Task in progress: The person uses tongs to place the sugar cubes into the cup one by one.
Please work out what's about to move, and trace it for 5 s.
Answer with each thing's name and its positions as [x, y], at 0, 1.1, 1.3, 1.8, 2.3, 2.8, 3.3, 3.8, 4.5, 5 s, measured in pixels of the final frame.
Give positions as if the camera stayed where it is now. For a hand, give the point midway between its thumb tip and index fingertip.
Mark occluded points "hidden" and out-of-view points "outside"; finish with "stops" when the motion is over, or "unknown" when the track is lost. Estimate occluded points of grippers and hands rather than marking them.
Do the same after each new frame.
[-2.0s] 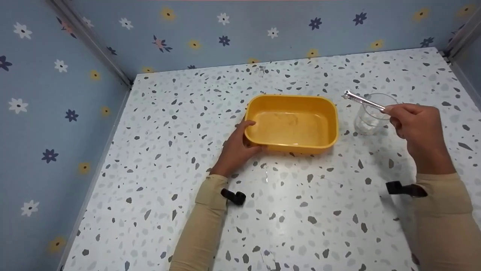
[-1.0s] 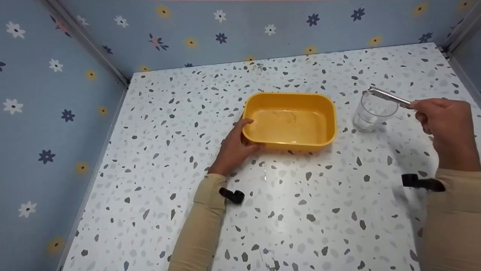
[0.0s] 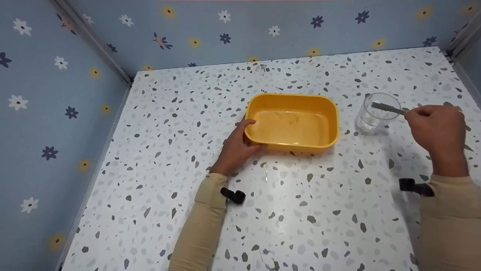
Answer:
metal tongs: [392, 109] [392, 107] [393, 104] [384, 103] [363, 109] [339, 123] [325, 137] [319, 143] [315, 147] [315, 147]
right hand: [407, 114] [405, 110] [408, 108] [399, 107] [370, 111] [343, 123] [326, 135] [320, 142] [316, 145] [315, 146]

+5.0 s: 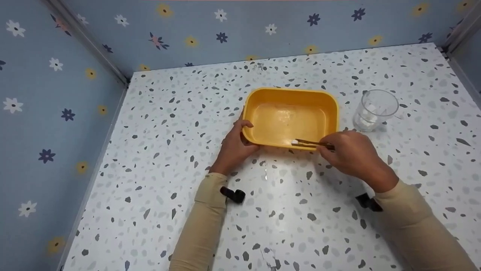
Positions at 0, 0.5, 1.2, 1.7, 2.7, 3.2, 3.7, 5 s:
metal tongs: [314, 145] [314, 144] [314, 142] [314, 139] [317, 133] [319, 130] [323, 127] [340, 113]
white sugar cube: [295, 142] [295, 141] [295, 139] [296, 136] [299, 128] [300, 124] [304, 120] [321, 105]
right hand: [314, 144] [313, 144] [314, 141] [316, 139] [320, 132] [322, 129] [326, 125] [346, 112]

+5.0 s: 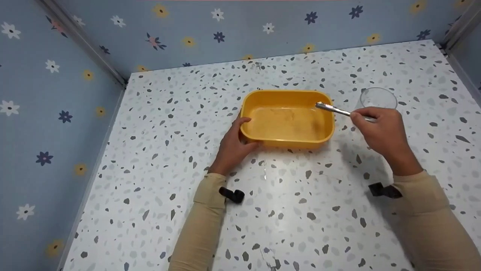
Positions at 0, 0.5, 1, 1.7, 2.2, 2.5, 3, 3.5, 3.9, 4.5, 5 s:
metal tongs: [339, 111] [355, 102] [375, 94] [390, 95] [391, 101] [388, 104] [385, 105] [386, 101] [383, 96] [377, 106] [366, 125]
white sugar cube: [319, 104] [335, 94] [355, 85] [370, 87] [372, 94] hidden hidden hidden hidden hidden hidden
right hand: [345, 111] [363, 103] [384, 98] [401, 98] [399, 103] [399, 104] [396, 105] [399, 103] [398, 101] [393, 111] [380, 127]

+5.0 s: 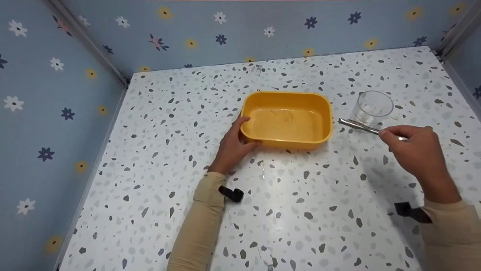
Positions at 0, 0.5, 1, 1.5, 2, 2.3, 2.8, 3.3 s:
metal tongs: [363, 127] [357, 134] [359, 139] [357, 145] [350, 146] [350, 147] stops
right hand: [376, 129] [366, 135] [363, 139] [357, 148] [351, 156] stops

